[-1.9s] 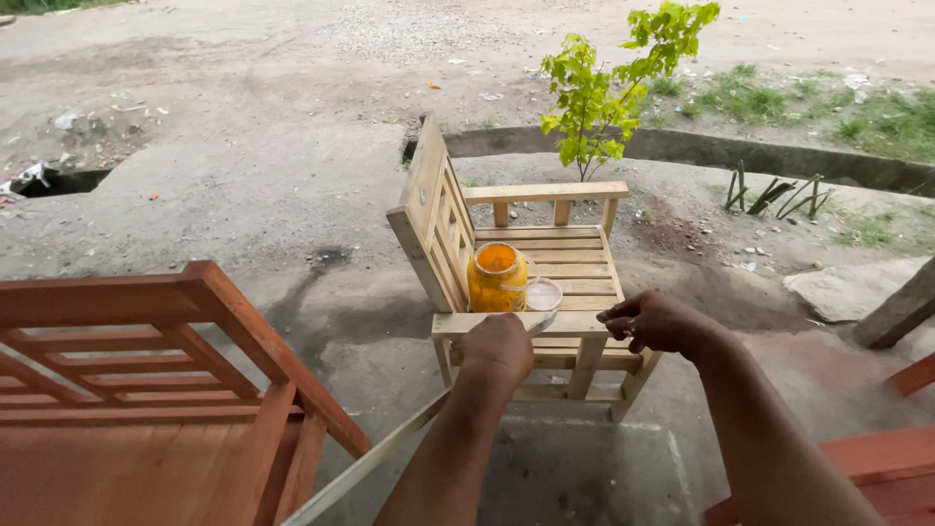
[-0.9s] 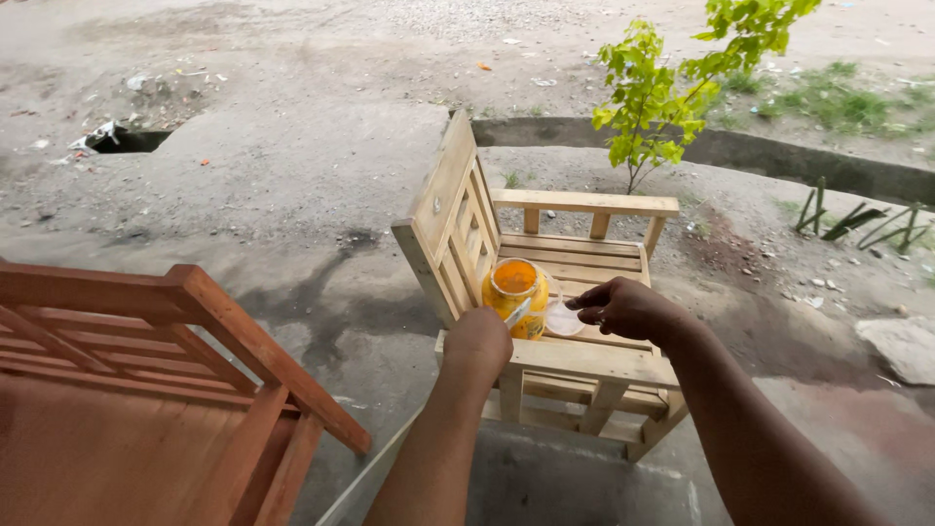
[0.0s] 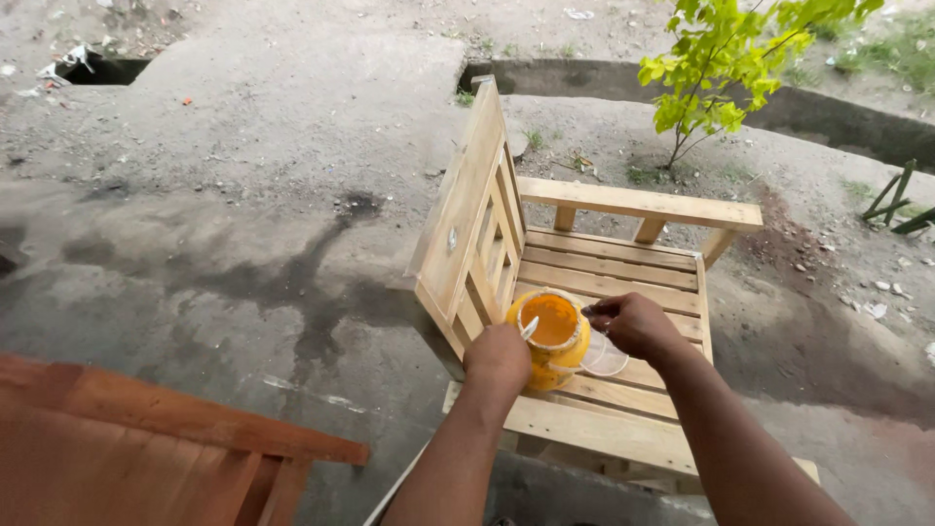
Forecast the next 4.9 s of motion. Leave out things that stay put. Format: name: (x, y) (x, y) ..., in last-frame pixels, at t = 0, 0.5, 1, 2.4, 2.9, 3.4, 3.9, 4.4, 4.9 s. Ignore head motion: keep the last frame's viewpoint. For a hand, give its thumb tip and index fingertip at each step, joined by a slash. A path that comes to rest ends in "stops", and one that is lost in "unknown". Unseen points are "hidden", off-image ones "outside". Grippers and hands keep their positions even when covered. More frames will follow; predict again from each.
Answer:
yellow plastic jar with handle: (548, 335) (548, 335) (567, 339) (597, 358) outside outside hidden hidden hidden
long flat wooden stick: (415, 465) (467, 448) (502, 474) (460, 502) outside hidden hidden hidden hidden
left hand: (512, 346)/(512, 349) (527, 358)/(523, 361) (540, 372)/(538, 378) (547, 391)/(542, 391) outside outside unknown
right hand: (590, 321)/(586, 313) (575, 339)/(569, 324) (586, 344)/(580, 332) (585, 313)/(550, 309) (411, 449)/(358, 451) outside unknown

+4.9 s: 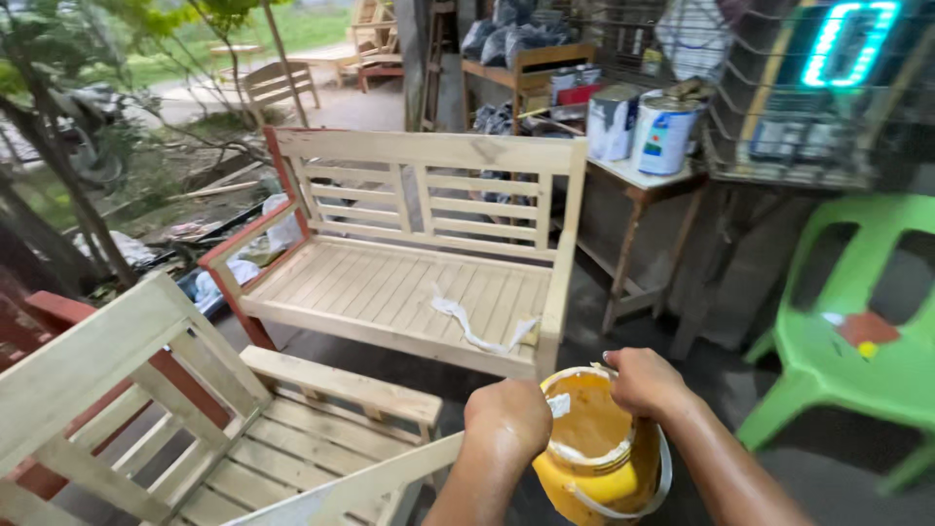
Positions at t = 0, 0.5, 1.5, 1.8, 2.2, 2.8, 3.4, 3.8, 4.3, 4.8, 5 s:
yellow plastic jar with handle: (596, 443) (520, 293) (481, 203) (449, 193) (412, 179) (398, 193) (424, 214) (448, 227) (459, 220) stops
long flat wooden stick: (392, 473) (381, 338) (395, 248) (368, 233) (360, 226) (362, 246) (385, 269) (415, 273) (429, 286) (449, 308) (452, 309)
left hand: (532, 420)/(530, 423) (481, 293)/(481, 299) (454, 218)/(453, 222) (432, 210)/(433, 215) (404, 211)/(406, 216) (395, 231)/(395, 235) (428, 256)/(428, 262) (452, 266)/(453, 270) (470, 282)/(470, 286) (477, 306)/(475, 309) (480, 310)/(477, 314)
right hand: (623, 384)/(608, 360) (559, 282)/(551, 266) (508, 218)/(503, 208) (488, 217)/(485, 209) (456, 214)/(459, 210) (440, 231)/(442, 230) (469, 272)/(484, 264) (491, 295)/(507, 289) (501, 277)/(517, 281) (506, 274)/(512, 274) (501, 270)/(506, 269)

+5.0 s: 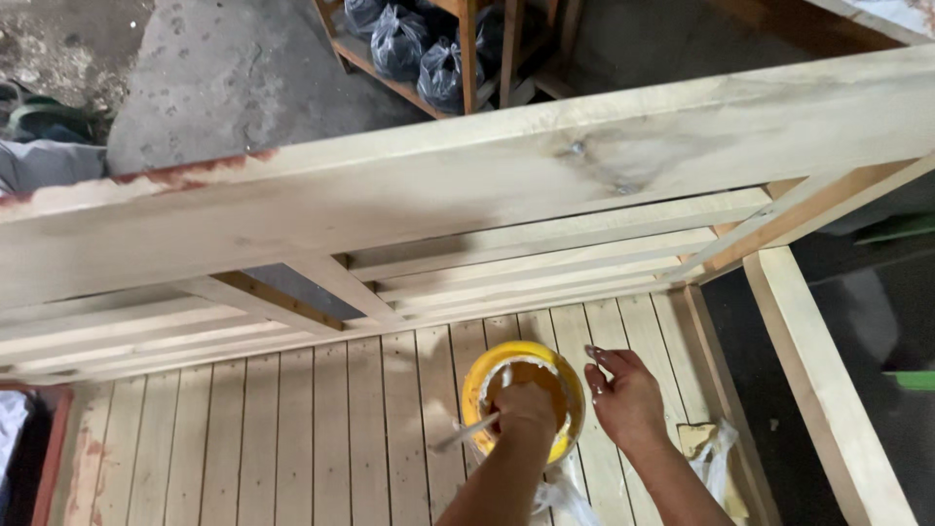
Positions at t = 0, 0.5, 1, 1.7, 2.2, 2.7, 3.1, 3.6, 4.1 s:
long flat wooden stick: (479, 427) (467, 415) (426, 431) (450, 424) (457, 397) (514, 359) (599, 329) (651, 297) (662, 271)
left hand: (539, 414)/(531, 416) (539, 421)/(533, 416) (526, 397)/(522, 390) (454, 425)/(467, 409) (472, 391)/(487, 377) (540, 344)/(547, 334) (625, 303)/(630, 298) (680, 274)/(684, 271) (679, 255)/(675, 252)
right hand: (589, 368)/(590, 351) (582, 368)/(580, 351) (595, 380)/(595, 364) (583, 379)/(579, 357) (612, 357)/(608, 318) (680, 318)/(675, 281) (743, 263)/(743, 235) (809, 207)/(810, 175) (925, 86)/outside

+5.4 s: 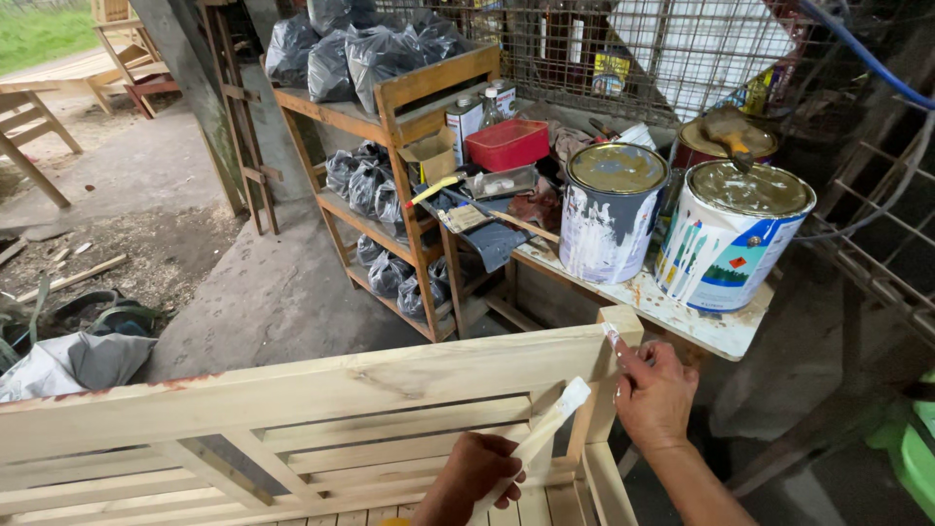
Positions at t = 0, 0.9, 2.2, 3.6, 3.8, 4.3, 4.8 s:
long flat wooden stick: (500, 484) (494, 495) (502, 493) (506, 497) (507, 500) stops
left hand: (516, 463)/(522, 461) (512, 473)/(518, 477) (521, 468)/(524, 461) (521, 476)/(527, 470) (522, 476)/(528, 470) stops
right hand: (622, 382)/(612, 344) (611, 393)/(605, 354) (611, 411)/(612, 364) (617, 407)/(615, 359) (618, 422)/(611, 379) (621, 421)/(596, 393) (628, 413)/(623, 377)

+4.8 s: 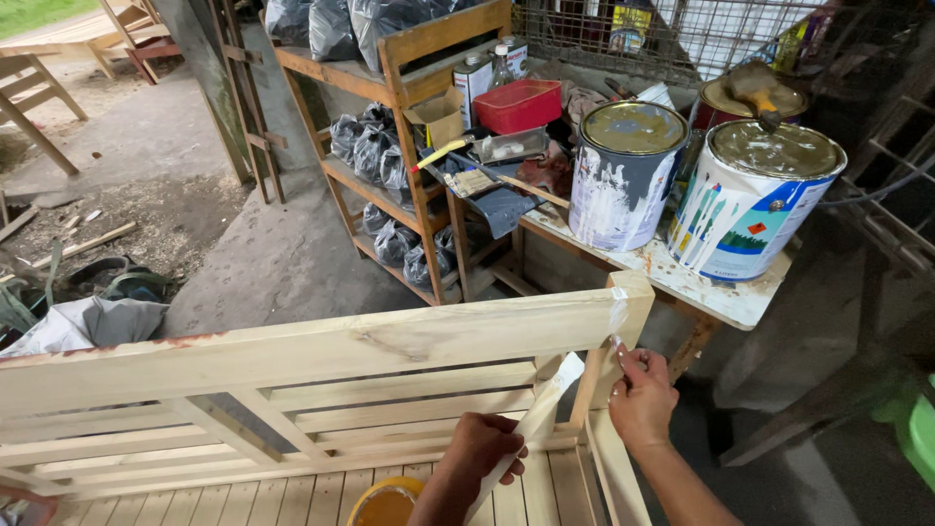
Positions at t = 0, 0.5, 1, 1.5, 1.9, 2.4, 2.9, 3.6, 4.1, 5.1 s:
right hand: (621, 380)/(617, 345) (617, 386)/(612, 343) (614, 390)/(609, 352) (611, 397)/(608, 353) (605, 399)/(601, 354) (604, 403)/(613, 357) (586, 380)/(603, 339) (582, 387)/(598, 345) (584, 367)/(605, 323) (595, 355)/(627, 312)

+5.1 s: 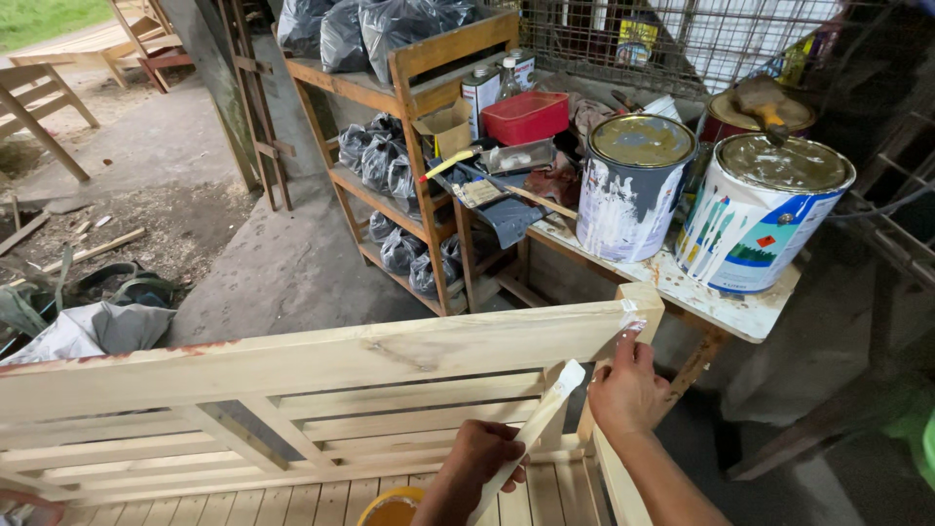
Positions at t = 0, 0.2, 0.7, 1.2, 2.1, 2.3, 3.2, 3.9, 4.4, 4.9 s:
long flat wooden stick: (507, 469) (501, 469) (507, 468) (508, 467) (511, 467) (508, 467) (493, 481) (468, 490) (465, 487) (453, 488)
left hand: (520, 447)/(524, 441) (514, 447)/(518, 442) (520, 448)/(524, 442) (522, 447)/(526, 445) (524, 446)/(524, 440) (521, 446)/(520, 436) (506, 463)/(512, 460) (480, 473)/(483, 472) (475, 470)/(479, 470) (465, 472)/(470, 472)
right hand: (601, 367)/(633, 324) (594, 379)/(630, 336) (606, 386)/(617, 363) (631, 339)/(633, 300) (633, 355)/(631, 328) (625, 367)/(621, 338) (601, 413)/(592, 386) (574, 413)/(581, 368) (573, 412)/(581, 377) (567, 406)/(579, 371)

